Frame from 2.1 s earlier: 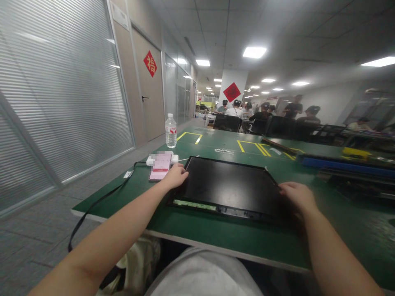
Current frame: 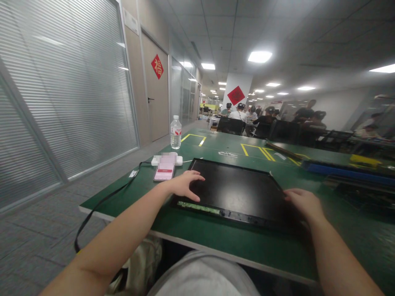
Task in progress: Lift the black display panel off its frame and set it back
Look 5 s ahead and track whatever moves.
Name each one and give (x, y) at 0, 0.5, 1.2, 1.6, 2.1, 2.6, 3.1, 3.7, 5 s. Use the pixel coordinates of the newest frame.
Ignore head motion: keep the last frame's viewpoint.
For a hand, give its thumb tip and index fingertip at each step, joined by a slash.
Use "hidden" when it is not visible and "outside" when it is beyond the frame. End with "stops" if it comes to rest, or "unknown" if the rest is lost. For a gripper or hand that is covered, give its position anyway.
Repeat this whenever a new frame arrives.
left hand: (198, 202)/(205, 181) (197, 201)/(205, 182) (185, 180)/(195, 175) (183, 180)/(194, 177) (184, 179)/(193, 177) (185, 179)/(194, 173) unknown

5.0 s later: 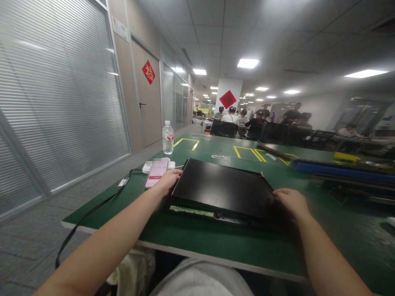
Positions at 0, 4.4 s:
black display panel: (225, 187) (297, 190)
left hand: (184, 179)/(186, 174) (189, 186)/(192, 181)
right hand: (279, 195)/(273, 194) (309, 192)/(319, 193)

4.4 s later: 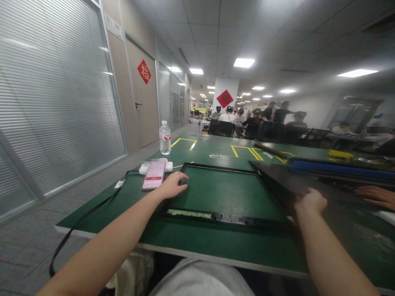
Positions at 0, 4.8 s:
black display panel: (293, 187) (216, 175)
left hand: (187, 186)/(190, 181) (172, 170)/(180, 156)
right hand: (305, 189)/(314, 190) (267, 189)/(265, 189)

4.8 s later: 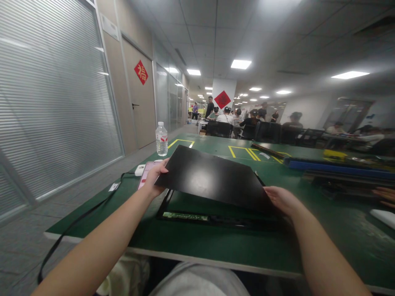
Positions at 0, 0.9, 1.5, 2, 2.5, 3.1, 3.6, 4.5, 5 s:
black display panel: (213, 176) (214, 179) (217, 183) (218, 185) (219, 188) stops
left hand: (168, 172)/(176, 158) (176, 169)/(176, 164) (182, 179)/(178, 170) (183, 180)/(179, 171) (184, 182)/(180, 174) (186, 182)/(181, 175) (187, 179)/(184, 173) stops
right hand: (264, 190)/(262, 190) (272, 189)/(269, 186) (273, 189)/(272, 189) (273, 189)/(271, 190) (273, 191)/(272, 191) (273, 192)/(271, 192) unknown

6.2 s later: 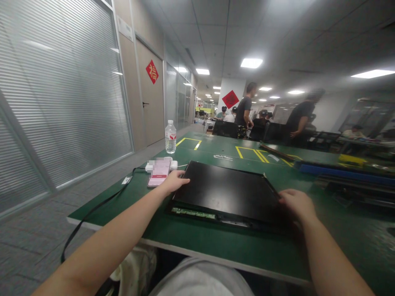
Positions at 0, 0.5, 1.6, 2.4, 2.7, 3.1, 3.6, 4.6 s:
left hand: (192, 182)/(191, 177) (191, 184)/(191, 181) (181, 182)/(191, 181) (181, 181)/(190, 178) (181, 180)/(189, 178) (184, 179)/(191, 175) (190, 172)/(190, 166) (189, 177)/(194, 170)

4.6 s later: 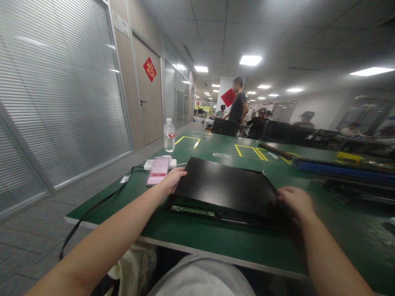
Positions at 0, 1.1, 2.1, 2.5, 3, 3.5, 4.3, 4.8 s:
left hand: (188, 176)/(193, 168) (190, 174)/(190, 168) (188, 183)/(187, 181) (190, 183)/(187, 181) (190, 185)/(189, 174) (190, 204)/(199, 185) (185, 206)/(203, 188) (183, 206)/(201, 191)

